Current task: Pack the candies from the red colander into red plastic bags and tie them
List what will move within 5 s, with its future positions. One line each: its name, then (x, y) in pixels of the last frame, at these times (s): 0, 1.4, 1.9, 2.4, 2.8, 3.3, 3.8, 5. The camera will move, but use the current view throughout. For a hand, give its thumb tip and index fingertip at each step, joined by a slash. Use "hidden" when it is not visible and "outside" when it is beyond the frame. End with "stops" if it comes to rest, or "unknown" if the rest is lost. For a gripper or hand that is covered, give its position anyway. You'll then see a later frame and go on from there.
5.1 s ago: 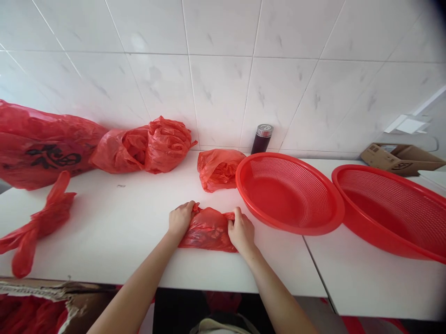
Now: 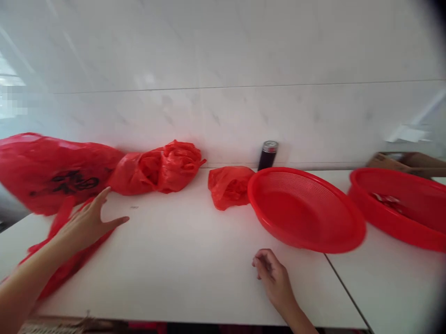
red plastic bag: hidden hidden (220, 239) (245, 273) (275, 275) (264, 269) (259, 276) hidden
red plastic colander: (403, 206) (403, 206) (403, 206) (403, 206) (403, 206) (403, 206) (403, 206) outside
red bag of spare bags: (230, 186) (223, 200) (221, 187) (225, 187) stops
left hand: (126, 215)/(108, 189) (225, 218)/(226, 222) (184, 251)/(187, 239) (228, 273)/(229, 266) (235, 277)/(253, 275) (222, 256)/(220, 262) (226, 271)/(225, 279) unknown
right hand: (256, 261)/(256, 266) (234, 200)/(236, 187) (235, 186)/(236, 177) (243, 267)/(236, 258) (274, 294)/(258, 262) (319, 294)/(284, 262) (304, 265)/(302, 264) (440, 230)/outside

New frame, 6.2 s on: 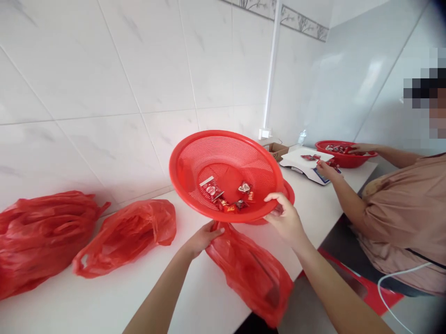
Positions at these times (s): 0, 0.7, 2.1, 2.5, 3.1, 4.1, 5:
red plastic bag: (251, 271) hidden outside outside outside hidden outside
red plastic colander: (227, 176) (206, 215) (210, 220) stops
red and white candy packet: (210, 189) (210, 189) (183, 316) (193, 316) stops
small red and gold candies: (226, 206) (226, 206) (226, 206) (226, 206) (191, 229) outside outside
handful of wrapped candies: (245, 195) (245, 195) (245, 195) (245, 195) (245, 195) (224, 232) outside
right hand: (262, 211)/(266, 202) (245, 241)/(244, 232) (172, 303)/(163, 308) (202, 248)/(190, 239) (197, 237)/(191, 227) (222, 248)/(211, 225) outside

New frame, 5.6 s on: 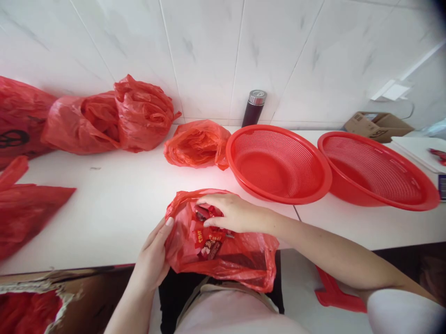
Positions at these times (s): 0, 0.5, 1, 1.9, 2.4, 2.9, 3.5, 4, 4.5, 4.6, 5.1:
red plastic bag: (222, 243) (214, 234) hidden hidden hidden hidden hidden (180, 221) (192, 211) (194, 208) (192, 198)
left hand: (179, 218)/(184, 209) (156, 221)/(160, 215) (68, 163)/(79, 164) (58, 154)/(71, 161) (236, 174)/(222, 175) (198, 148)/(202, 172) (184, 180)/(193, 179) (142, 190)/(144, 204) (190, 176)/(187, 186) (187, 177)/(185, 187) (185, 185)/(182, 187)
right hand: (205, 225)/(194, 209) (276, 257)/(276, 260) (317, 146)/(291, 145) (339, 177)/(328, 184) (225, 133)/(208, 134) (211, 190)/(208, 185) (200, 177)/(202, 190) (225, 198)/(225, 209) (211, 197)/(213, 190) (216, 195)/(216, 189) (221, 196)/(214, 191)

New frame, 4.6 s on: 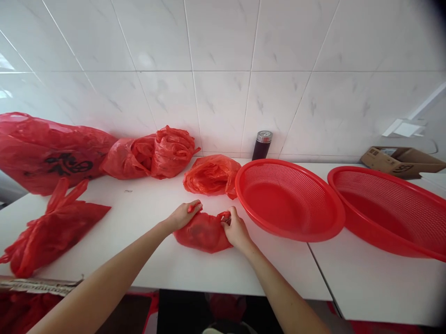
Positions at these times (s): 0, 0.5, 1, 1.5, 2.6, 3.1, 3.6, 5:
red plastic bag: (203, 232) (203, 224) (198, 230) (204, 232) (65, 233) (80, 221) stops
left hand: (201, 204)/(198, 213) (198, 211)/(195, 213) (184, 199)/(185, 207) (197, 201)/(196, 194) (72, 218)/(61, 219) (165, 194)/(165, 189) (223, 182)/(221, 174) (197, 219)/(196, 219)
right hand: (225, 223)/(226, 217) (230, 225)/(224, 219) (222, 232)/(229, 244) (232, 232)/(233, 247) (226, 238)/(227, 243) (245, 257)/(242, 259) (258, 228)/(261, 213) (215, 210)/(213, 211)

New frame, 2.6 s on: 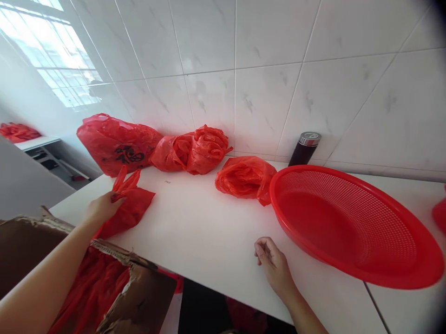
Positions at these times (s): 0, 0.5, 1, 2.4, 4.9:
red plastic bag: (124, 209) (138, 204) (138, 204) (138, 204) hidden
red plastic bag: hidden hidden hidden (236, 229) (268, 245)
left hand: (129, 197)/(122, 197) (201, 189)/(200, 184) (256, 184)/(253, 175) (228, 219)/(227, 219) (255, 204)/(249, 193)
right hand: (257, 245)/(257, 251) (278, 273)/(274, 274) (296, 244)/(300, 226) (248, 213)/(246, 214) unknown

